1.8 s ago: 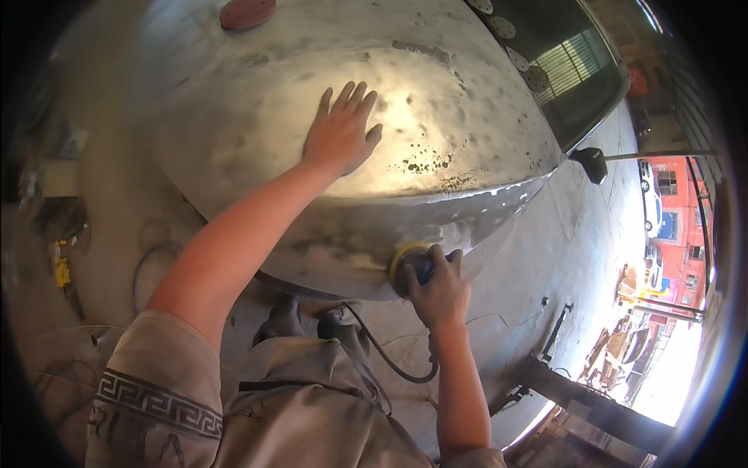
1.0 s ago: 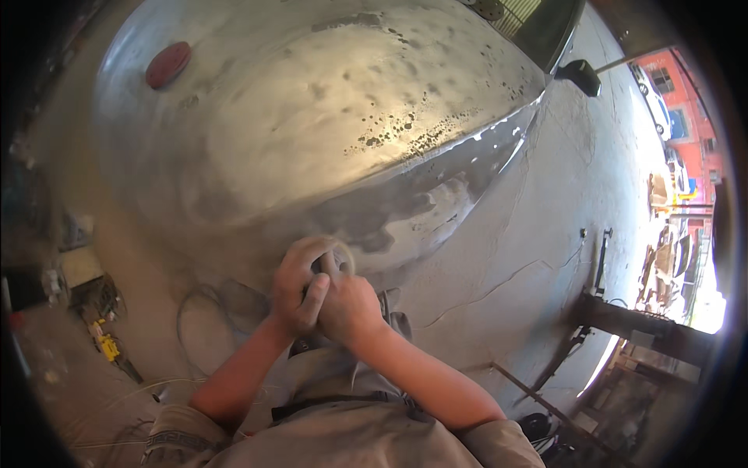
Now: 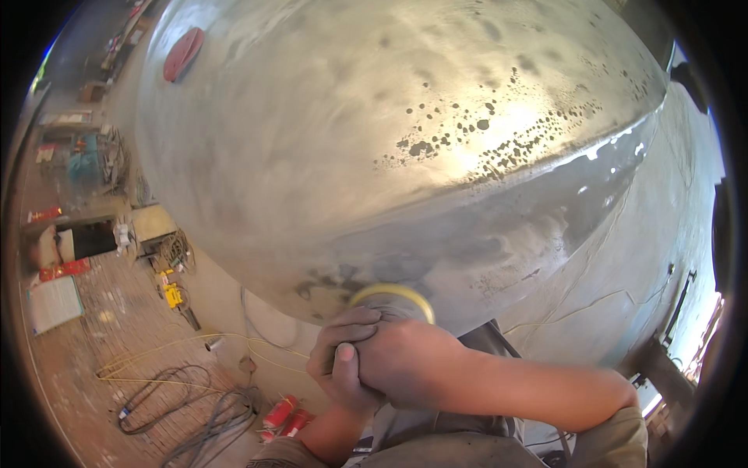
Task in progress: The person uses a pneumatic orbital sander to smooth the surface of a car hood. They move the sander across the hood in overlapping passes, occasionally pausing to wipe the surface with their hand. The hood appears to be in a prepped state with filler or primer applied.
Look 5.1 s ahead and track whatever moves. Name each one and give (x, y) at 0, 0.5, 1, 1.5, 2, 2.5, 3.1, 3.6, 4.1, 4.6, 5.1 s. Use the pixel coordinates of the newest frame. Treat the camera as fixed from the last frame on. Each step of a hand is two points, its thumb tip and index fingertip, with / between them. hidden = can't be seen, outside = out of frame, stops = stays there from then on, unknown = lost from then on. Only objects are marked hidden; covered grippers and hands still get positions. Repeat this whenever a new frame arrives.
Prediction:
pneumatic orbital sander with yellow pad: (392, 312) (389, 296) (390, 299) (391, 302) (397, 297) (386, 306) (382, 306) (408, 300) (411, 307) (402, 305) (397, 317)
left hand: (342, 349)/(366, 328) (360, 336)/(378, 315) (364, 343)/(381, 322) (365, 349)/(379, 330) (371, 343)/(377, 321) (356, 349)/(375, 330) (361, 339)/(373, 325) (409, 329)/(422, 325) (411, 332)/(422, 327) (382, 345)/(397, 327) (378, 349)/(391, 328)
right hand: (373, 374)/(388, 375) (388, 368)/(397, 368) (382, 369)/(382, 368) (382, 370)/(392, 369) (382, 377)/(384, 375) (367, 373)/(382, 374) (370, 380)/(370, 373) (405, 363)/(409, 346) (406, 380)/(406, 371) (389, 387)/(387, 382) (385, 397)/(387, 394)

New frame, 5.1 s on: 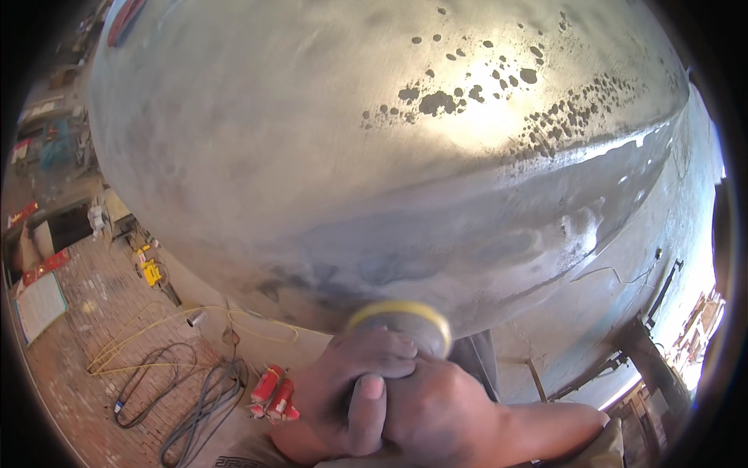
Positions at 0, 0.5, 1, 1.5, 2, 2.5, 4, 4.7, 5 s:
pneumatic orbital sander with yellow pad: (400, 326) (424, 302) (406, 323) (373, 312) (382, 324) (386, 315) (334, 320) (318, 313) (306, 310)
left hand: (380, 380)/(397, 356) (425, 365)/(439, 343) (388, 377)/(405, 357) (336, 372)/(360, 350) (360, 372)/(378, 352) (378, 360)/(398, 355) (302, 363)/(329, 344) (281, 359)/(305, 340) (261, 347)/(290, 330)
right hand: (383, 414)/(385, 410) (414, 378)/(401, 361) (389, 403)/(390, 394) (363, 393)/(356, 381) (366, 399)/(364, 393) (383, 406)/(379, 393) (330, 354)/(310, 344) (304, 374)/(314, 364) (287, 368)/(306, 373)

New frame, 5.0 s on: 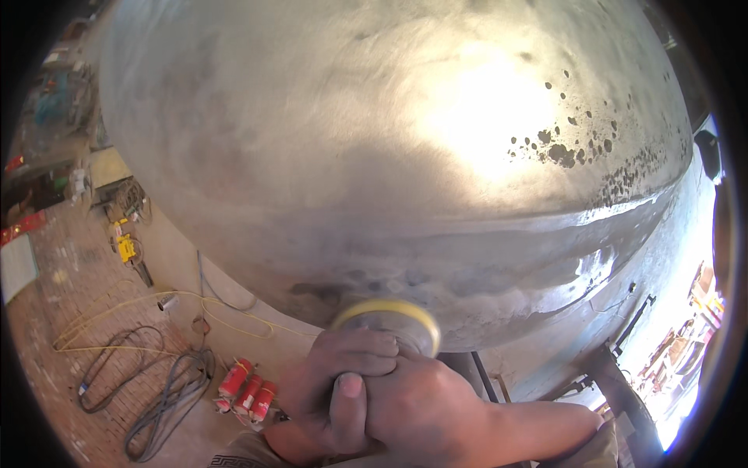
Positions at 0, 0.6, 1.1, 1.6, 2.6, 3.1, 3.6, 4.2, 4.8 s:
pneumatic orbital sander with yellow pad: (387, 326) (411, 321) (412, 303) (409, 305) (428, 307) (419, 333) (425, 311) (441, 311) (431, 311)
left hand: (354, 379)/(378, 354) (396, 382)/(413, 357) (400, 375)/(415, 343) (404, 372)/(419, 344) (426, 371)/(445, 346) (409, 389)/(420, 362) (417, 377)/(433, 352) (440, 370)/(449, 346) (418, 367)/(434, 343)
right hand: (353, 394)/(365, 396) (395, 391)/(399, 384) (383, 391)/(374, 383) (403, 369)/(380, 348) (410, 399)/(399, 390) (400, 404)/(395, 400) (396, 386)/(396, 367) (413, 382)/(400, 361) (401, 405)/(405, 397)

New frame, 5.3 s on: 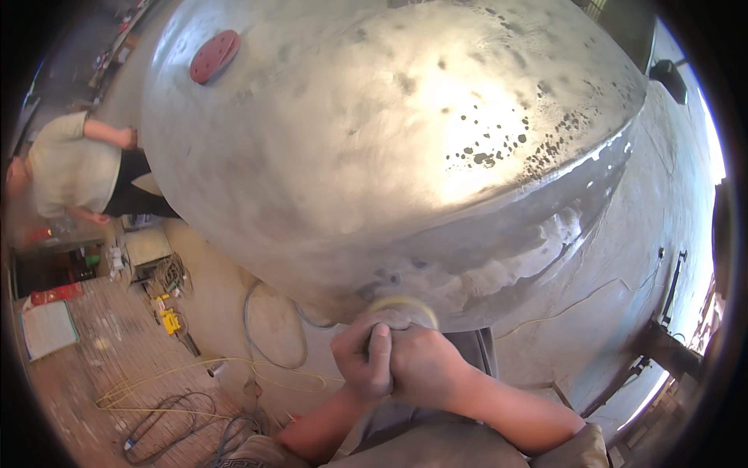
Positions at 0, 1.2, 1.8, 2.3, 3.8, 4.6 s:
pneumatic orbital sander with yellow pad: (401, 318) (396, 307) (375, 304) (379, 294) (365, 305) (345, 317)
left hand: (380, 323)/(397, 318) (360, 311)/(377, 310) (360, 314)/(374, 309) (360, 312)/(375, 311) (349, 314)/(360, 310) (324, 324)/(339, 321)
right hand: (394, 368)/(387, 356) (374, 361)/(373, 359) (357, 360)/(355, 351) (351, 361)/(350, 353) (344, 356)/(345, 344) (327, 362)/(323, 352)

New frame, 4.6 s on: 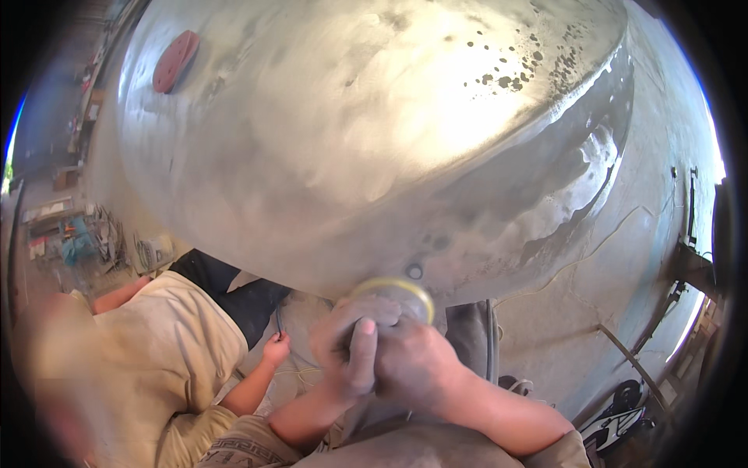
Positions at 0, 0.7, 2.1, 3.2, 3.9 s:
pneumatic orbital sander with yellow pad: (393, 304) (487, 256) (617, 196) (620, 189) (623, 191)
dark air hose: hidden (497, 375) (482, 340) (411, 313) (434, 296)
left hand: (371, 319)/(388, 310) (527, 283)/(524, 276) (404, 350)/(409, 342) (367, 362)/(373, 361) (372, 368)/(375, 367)
right hand: (383, 361)/(376, 351) (490, 329)/(502, 312) (622, 213)/(641, 167) (621, 182)/(630, 134) (618, 212)/(623, 162)

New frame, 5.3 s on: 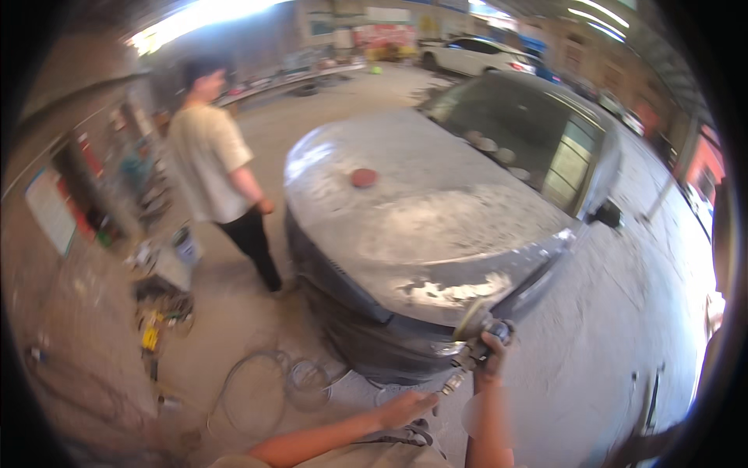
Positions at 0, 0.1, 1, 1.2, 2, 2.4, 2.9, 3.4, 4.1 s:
pneumatic orbital sander with yellow pad: (484, 332) (487, 335) (516, 378) (548, 360) (440, 323) (411, 307) (411, 301) (410, 299) (405, 302)
dark air hose: (430, 401) (436, 401) (438, 384) (434, 376) (412, 368) (390, 362) (391, 355) (389, 354) (385, 357)
left hand: (439, 398)/(434, 414) (448, 399)/(434, 413) (507, 403)/(486, 404) (503, 402)/(487, 405) (417, 345)/(421, 334) (411, 338)/(412, 307) (418, 328)/(414, 301) (416, 327)/(411, 300) (414, 325)/(408, 297)
right hand: (488, 337)/(503, 320) (491, 338)/(496, 330) (528, 377)/(520, 375) (558, 371)/(552, 361) (436, 325)/(454, 316) (409, 318)/(424, 309) (410, 313)/(424, 307) (408, 310)/(422, 306) (404, 310)/(419, 306)

